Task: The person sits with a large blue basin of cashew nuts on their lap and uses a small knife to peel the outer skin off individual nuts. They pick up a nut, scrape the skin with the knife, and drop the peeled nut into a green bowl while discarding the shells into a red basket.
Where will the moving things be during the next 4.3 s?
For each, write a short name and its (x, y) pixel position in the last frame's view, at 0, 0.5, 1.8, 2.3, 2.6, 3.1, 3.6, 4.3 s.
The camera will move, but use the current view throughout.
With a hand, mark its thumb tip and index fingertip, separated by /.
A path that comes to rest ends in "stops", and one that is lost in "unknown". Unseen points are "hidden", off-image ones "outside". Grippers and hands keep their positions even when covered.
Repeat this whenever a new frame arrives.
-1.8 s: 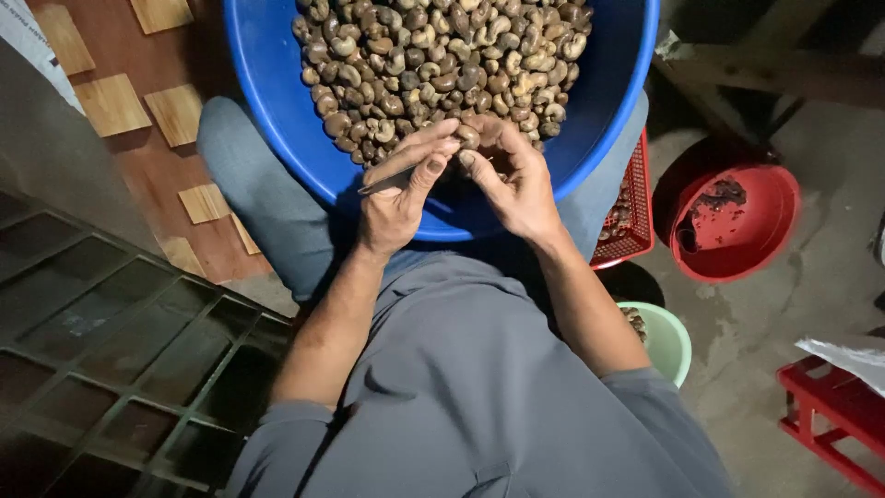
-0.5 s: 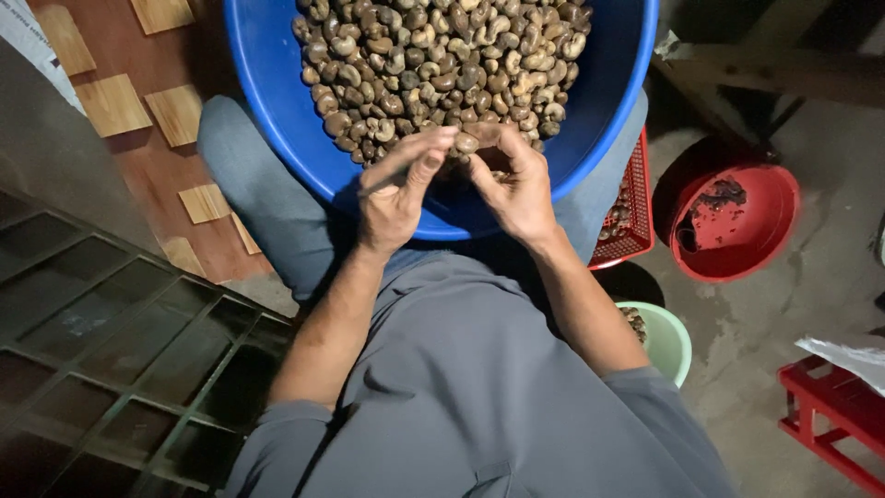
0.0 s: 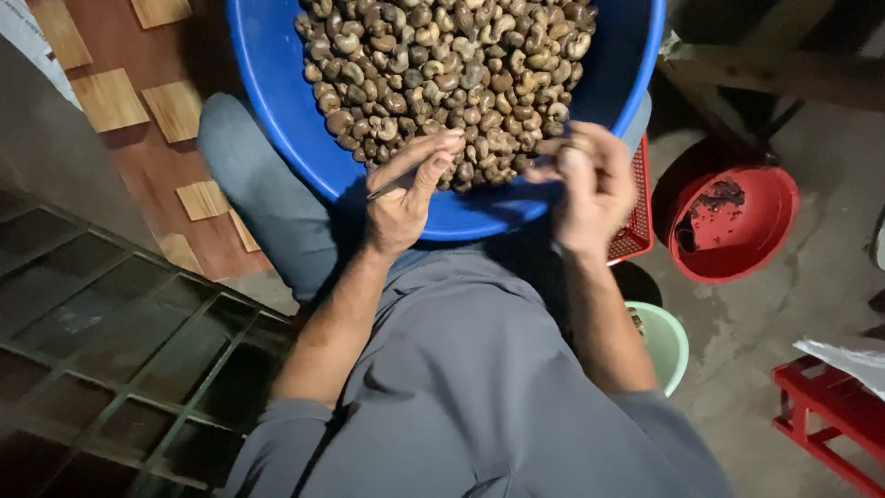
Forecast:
small dark knife: (394, 183) (399, 175) (379, 172) (394, 177) (400, 180) (394, 180) (389, 178) (386, 174)
brown cashew nut: hidden hidden (471, 112) (471, 138) stops
left hand: (446, 155)/(458, 138) (446, 147)/(456, 136) (418, 142)/(436, 118) (446, 148)/(460, 131) (450, 153)/(464, 138) (444, 151)/(459, 135) (436, 148)/(453, 129) (434, 148)/(456, 132)
right hand: (573, 149)/(577, 124) (616, 301)/(615, 304) (482, 113)/(472, 97) (470, 151)/(477, 138) (471, 151)/(483, 141) (474, 148)/(476, 139) (478, 139)/(463, 132) (486, 144)/(468, 110)

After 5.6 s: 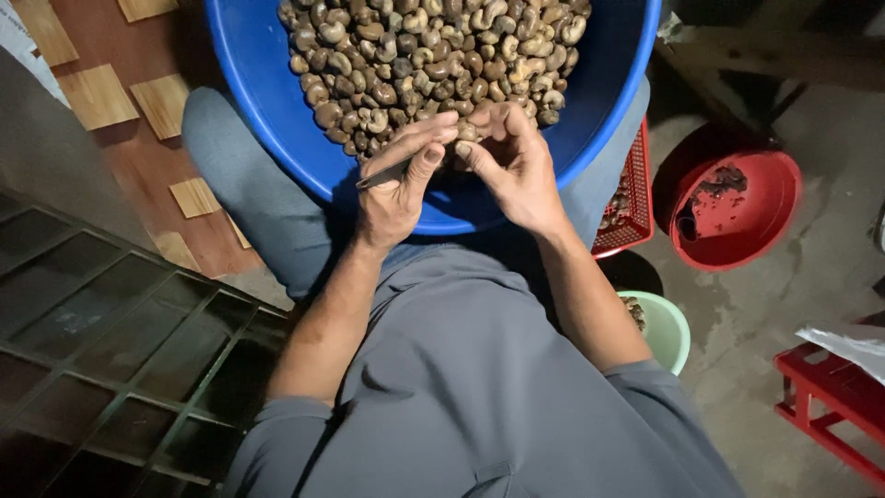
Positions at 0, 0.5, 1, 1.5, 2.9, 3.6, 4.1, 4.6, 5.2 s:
right hand: (462, 145)/(476, 128) (465, 141)/(473, 118) (471, 144)/(470, 119) (474, 146)/(466, 122) (467, 145)/(475, 114) (468, 147)/(472, 112) (473, 139)/(479, 99) stops

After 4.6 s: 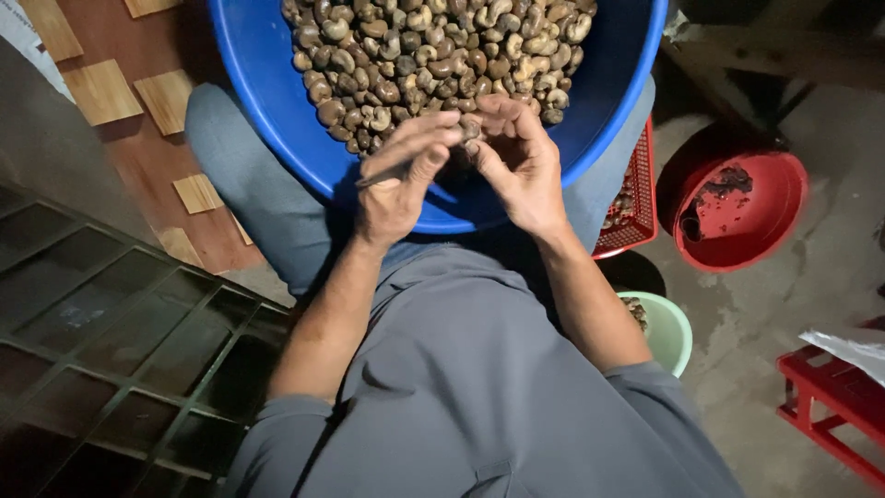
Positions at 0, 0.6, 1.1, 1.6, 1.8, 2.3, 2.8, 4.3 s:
small dark knife: (387, 174) (388, 175) (394, 179) (394, 179) (379, 169) (387, 170) (396, 166) (435, 140)
left hand: (443, 147)/(458, 133) (446, 148)/(458, 134) (453, 152)/(465, 140) (451, 153)/(464, 143) (422, 135)/(438, 125) (431, 141)/(446, 129) (444, 137)/(456, 134) (467, 116)/(465, 114)
right hand: (470, 141)/(480, 100) (469, 146)/(479, 99) (472, 146)/(482, 98) (470, 149)/(478, 101) (476, 147)/(485, 108) (645, 199)/(650, 193) (634, 346)/(639, 347) (579, 161)/(597, 123)

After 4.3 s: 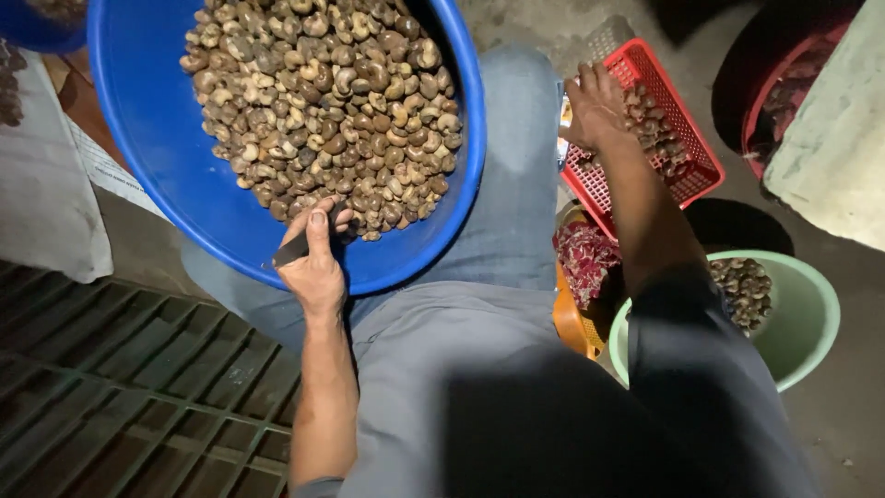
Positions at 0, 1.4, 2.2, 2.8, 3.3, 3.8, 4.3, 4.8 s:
small dark knife: (297, 246) (288, 248) (288, 266) (282, 268) (283, 253) (289, 244) stops
brown cashew nut: hidden hidden hidden (336, 209) (335, 193) (336, 174) stops
left hand: (317, 215)/(329, 202) (314, 217)/(328, 202) (309, 246)/(323, 224) (307, 237)/(319, 217) (297, 223)/(305, 204) (303, 217)/(311, 196) (308, 214)/(315, 193) (299, 213)/(305, 189)
right hand: (560, 134)/(570, 82) (563, 11)/outside (392, 118)/(359, 94) (336, 228)/(337, 201) (338, 217)/(343, 183) (348, 197)/(335, 167) (350, 184)/(332, 144) (354, 186)/(337, 142)

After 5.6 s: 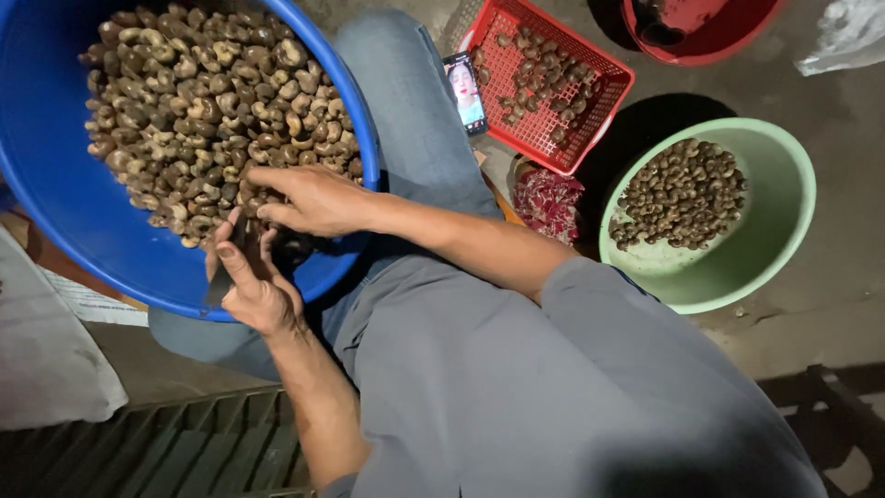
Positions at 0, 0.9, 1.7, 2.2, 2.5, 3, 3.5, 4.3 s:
small dark knife: (224, 274) (234, 275) (221, 293) (222, 299) (223, 301) (225, 306) (223, 308) (224, 292)
brown cashew nut: (250, 198) (267, 203) (251, 221) (251, 227) (251, 229) (248, 229) (253, 235) hidden
left hand: (218, 244)/(226, 221) (232, 243)/(242, 224) (228, 252)/(241, 231) (228, 260)/(237, 237) (233, 259)/(237, 240) (236, 264)/(240, 244) (230, 269)/(240, 248) (232, 251)/(242, 232)
right hand: (273, 209)/(247, 177) (282, 210)/(262, 178) (272, 223)/(248, 207) (272, 228)/(249, 211) (271, 229)/(248, 214) (267, 231)/(250, 214) (268, 235)/(252, 216) (674, 177)/(682, 174)

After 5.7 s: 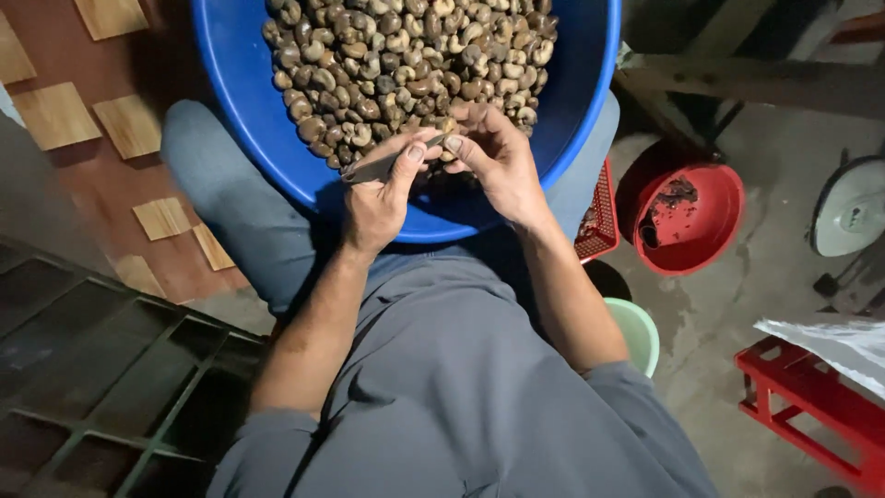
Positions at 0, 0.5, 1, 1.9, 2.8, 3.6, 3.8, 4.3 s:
left hand: (417, 148)/(432, 132) (420, 145)/(435, 127) (428, 146)/(440, 129) (435, 162)/(445, 144) (432, 156)/(446, 144) (429, 152)/(443, 140) (424, 151)/(441, 140) (421, 147)/(433, 139)
right hand: (451, 137)/(452, 111) (453, 137)/(455, 117) (448, 148)/(453, 124) (453, 152)/(465, 126) (443, 160)/(455, 127) stops

